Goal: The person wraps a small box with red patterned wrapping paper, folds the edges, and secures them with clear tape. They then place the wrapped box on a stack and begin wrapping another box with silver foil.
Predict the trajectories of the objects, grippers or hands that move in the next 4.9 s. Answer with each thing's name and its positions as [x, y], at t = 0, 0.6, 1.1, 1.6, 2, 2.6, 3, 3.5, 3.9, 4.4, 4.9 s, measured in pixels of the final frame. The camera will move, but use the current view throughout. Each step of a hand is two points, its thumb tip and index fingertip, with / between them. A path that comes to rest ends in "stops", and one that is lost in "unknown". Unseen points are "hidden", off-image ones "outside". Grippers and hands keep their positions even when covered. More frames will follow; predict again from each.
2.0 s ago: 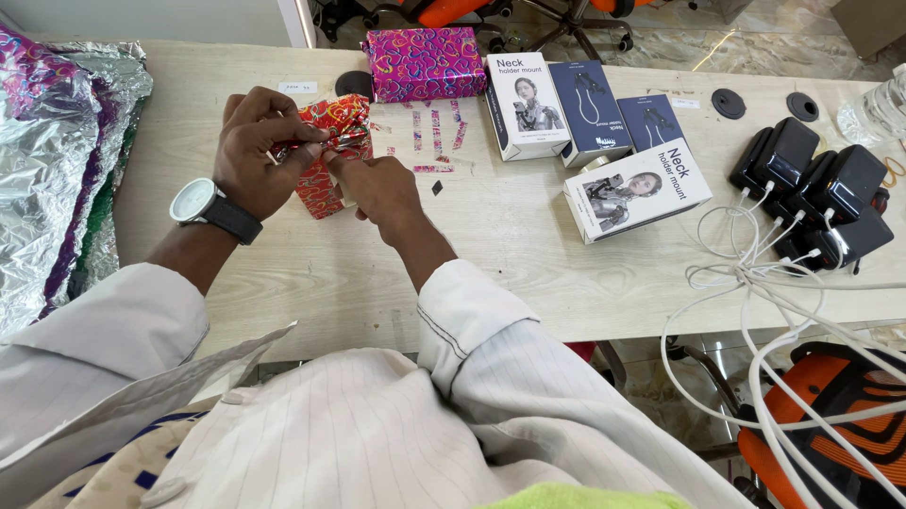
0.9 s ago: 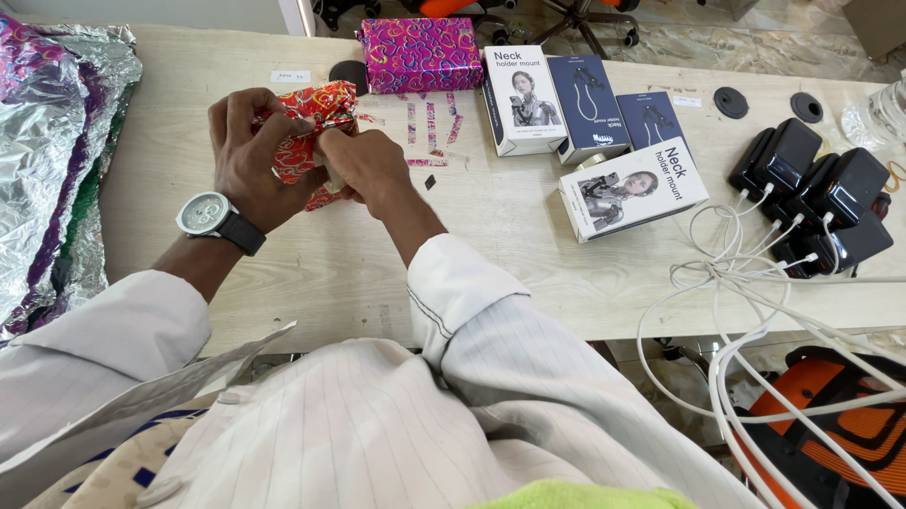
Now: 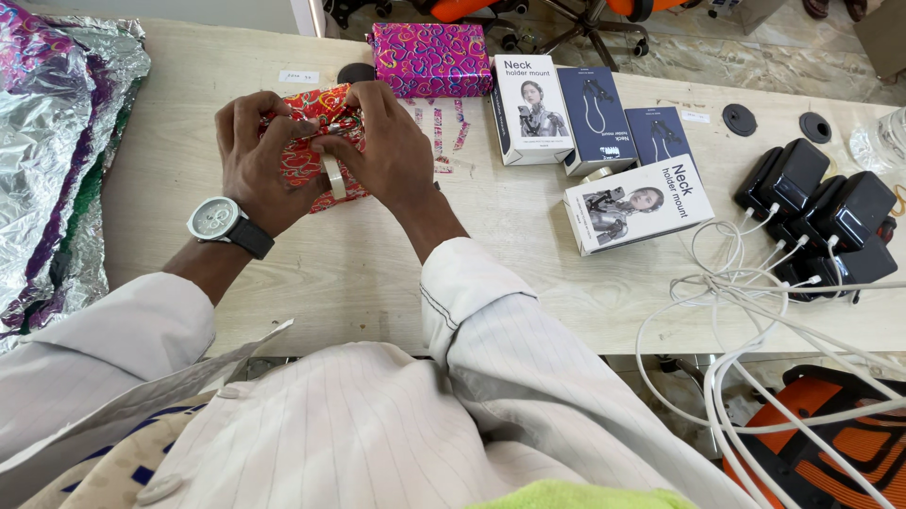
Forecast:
small dark cutter blade: [437, 185] [437, 185] [437, 185] [437, 185] hidden hidden hidden hidden hidden [342, 149] [332, 142]
left hand: [321, 178]/[307, 134] [325, 180]/[312, 129] [336, 180]/[313, 129] [326, 167]/[310, 127] [325, 173]/[311, 128] [324, 173]/[308, 126] [331, 176]/[309, 125] [331, 178]/[308, 126] [319, 177]/[304, 129] [326, 171]/[299, 129] [340, 181]/[299, 124]
right hand: [310, 145]/[352, 101] [306, 153]/[343, 95] [369, 153]/[405, 134] [421, 205]/[442, 180] [432, 186]/[439, 180] [422, 197]/[425, 188] [419, 208]/[420, 199] [418, 212]/[422, 200] [388, 186]/[384, 183] [353, 156]/[349, 150] [347, 149]/[336, 139]

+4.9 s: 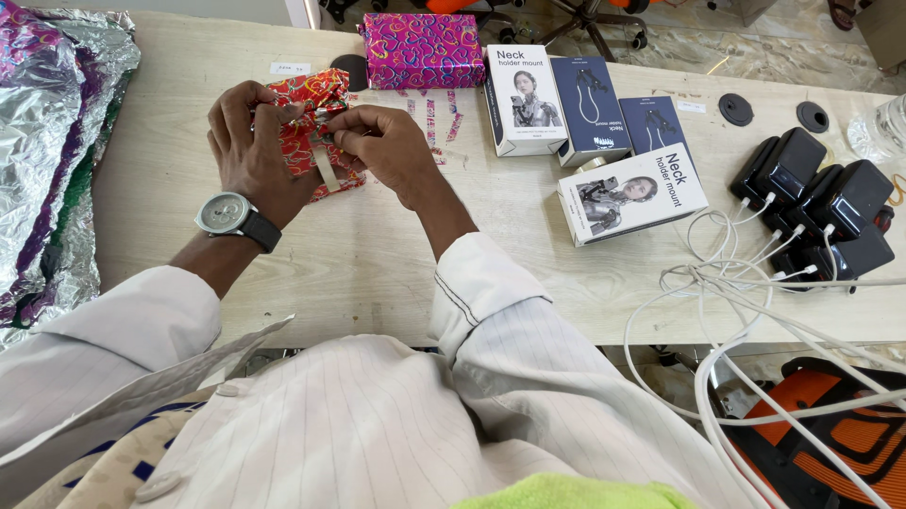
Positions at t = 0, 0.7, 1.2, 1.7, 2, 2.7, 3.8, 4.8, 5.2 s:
left hand: [334, 171]/[291, 113] [338, 175]/[295, 110] [328, 179]/[296, 112] [320, 171]/[292, 117] [321, 178]/[293, 115] [314, 179]/[297, 110] [324, 176]/[295, 111] stops
right hand: [340, 138]/[329, 128] [332, 149]/[329, 141] [321, 153]/[320, 151] [314, 151]/[319, 144] [321, 157]/[319, 144] [321, 151]/[318, 141] [329, 155]/[328, 134] [322, 157]/[320, 156] [322, 157]/[319, 153]

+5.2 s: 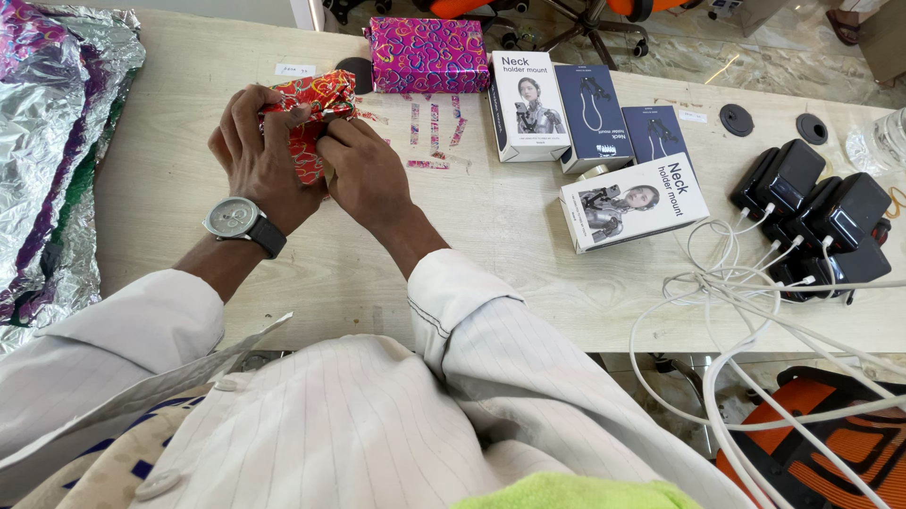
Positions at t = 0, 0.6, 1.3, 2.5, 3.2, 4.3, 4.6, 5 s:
roll of clear tape: hidden hidden [333, 186] [386, 258] [386, 258] [409, 203] [397, 159] [385, 159]
left hand: [325, 177]/[300, 114] [327, 171]/[294, 115] [335, 186]/[299, 108] [324, 187]/[296, 109] [307, 176]/[297, 109] stops
right hand: [326, 159]/[323, 155] [326, 166]/[319, 148] [348, 176]/[346, 161] [305, 151]/[342, 120] [345, 268]/[370, 200] [412, 196]/[429, 183] [398, 164]/[403, 165] [390, 162]/[418, 144]

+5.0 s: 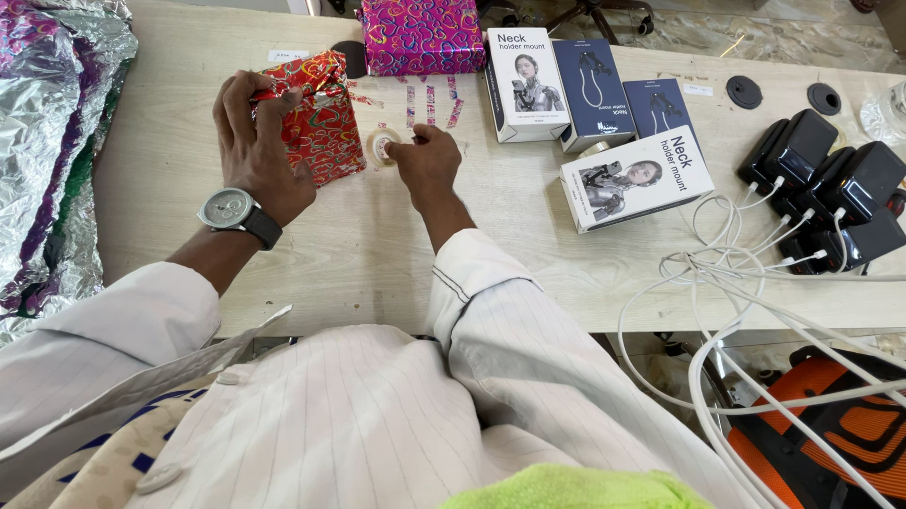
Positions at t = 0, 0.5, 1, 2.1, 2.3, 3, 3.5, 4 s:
box wrapped in red patterned paper: [316, 119] [318, 119] [316, 119] [269, 120] [281, 155] [289, 171] stops
roll of clear tape: [382, 146] [393, 159] hidden [461, 169] stops
left hand: [300, 164]/[292, 98] [302, 162]/[295, 101] [310, 144]/[291, 97] [200, 110]/[183, 99] [218, 153]/[211, 152] [238, 187]/[220, 174] [242, 182]/[225, 167] [243, 184]/[228, 172]
right hand: [387, 148]/[416, 130] [404, 155]/[422, 127] [463, 154]/[464, 147] [356, 160]/[371, 155] [341, 172]/[350, 162] [348, 181]/[350, 171] [350, 182]/[352, 162] [357, 193]/[343, 167]

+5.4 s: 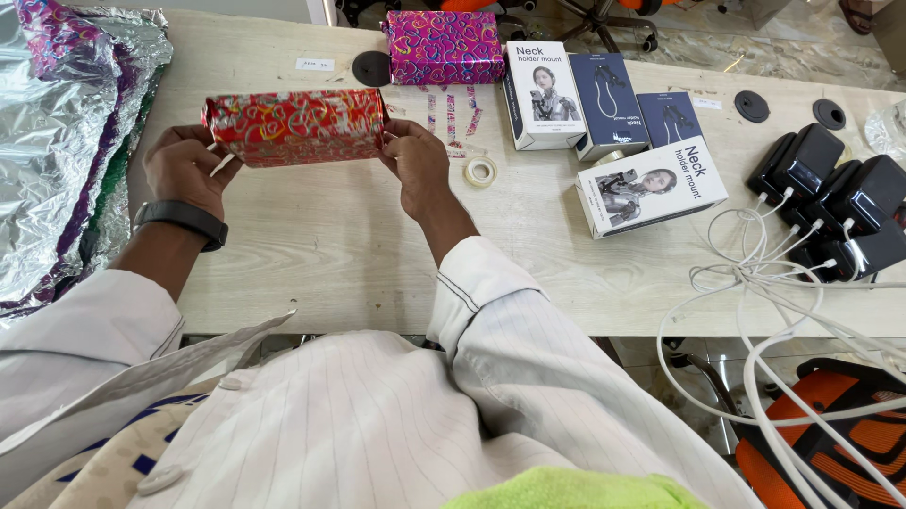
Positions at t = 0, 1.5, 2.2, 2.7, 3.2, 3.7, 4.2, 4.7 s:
box wrapped in red patterned paper: [296, 126] [333, 152] [435, 61] [498, 17] outside outside stops
left hand: [205, 155]/[202, 133] [288, 166]/[277, 162] [389, 82]/[365, 72] [448, 53]/[436, 20] [452, 55]/[434, 13] [421, 99]/[414, 79] [309, 142]/[306, 125] [151, 172]/[146, 149]
right hand: [386, 149]/[380, 122] [370, 148]/[389, 151] [479, 64]/[491, 64] [535, 32]/[553, 30] [529, 36]/[560, 9] [476, 66]/[477, 63] [324, 121]/[327, 110] [191, 140]/[198, 127]

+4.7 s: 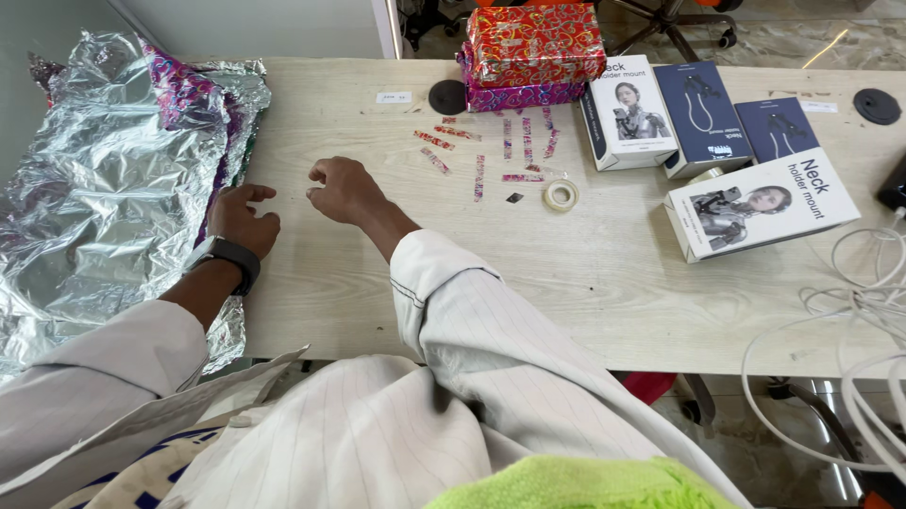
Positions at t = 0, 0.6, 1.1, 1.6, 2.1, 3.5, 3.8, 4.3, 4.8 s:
silver foil sheet with purple patterned back: [113, 198] [145, 167] [169, 177] [214, 176] [226, 182] [473, 217] [475, 218] [439, 211] [443, 209]
pile of silver foil sheets: [226, 205] [260, 221] [254, 248] [253, 282] [252, 304] [264, 190] [259, 185] [215, 173] [226, 165]
left hand: [271, 220]/[269, 198] [255, 221]/[241, 190] [266, 185]/[268, 180] [323, 201]/[315, 187] [286, 220]/[270, 221] [493, 241]/[488, 222] [383, 204]/[378, 186] [324, 223]/[317, 183] [372, 197]/[351, 168]
right hand: [308, 194]/[316, 179] [280, 209]/[270, 175] [275, 200]/[269, 178] [327, 173]/[323, 166] [312, 190]/[313, 163] [503, 177]/[511, 146] [514, 166]/[515, 147] [496, 181]/[485, 159] [497, 172]/[503, 153]

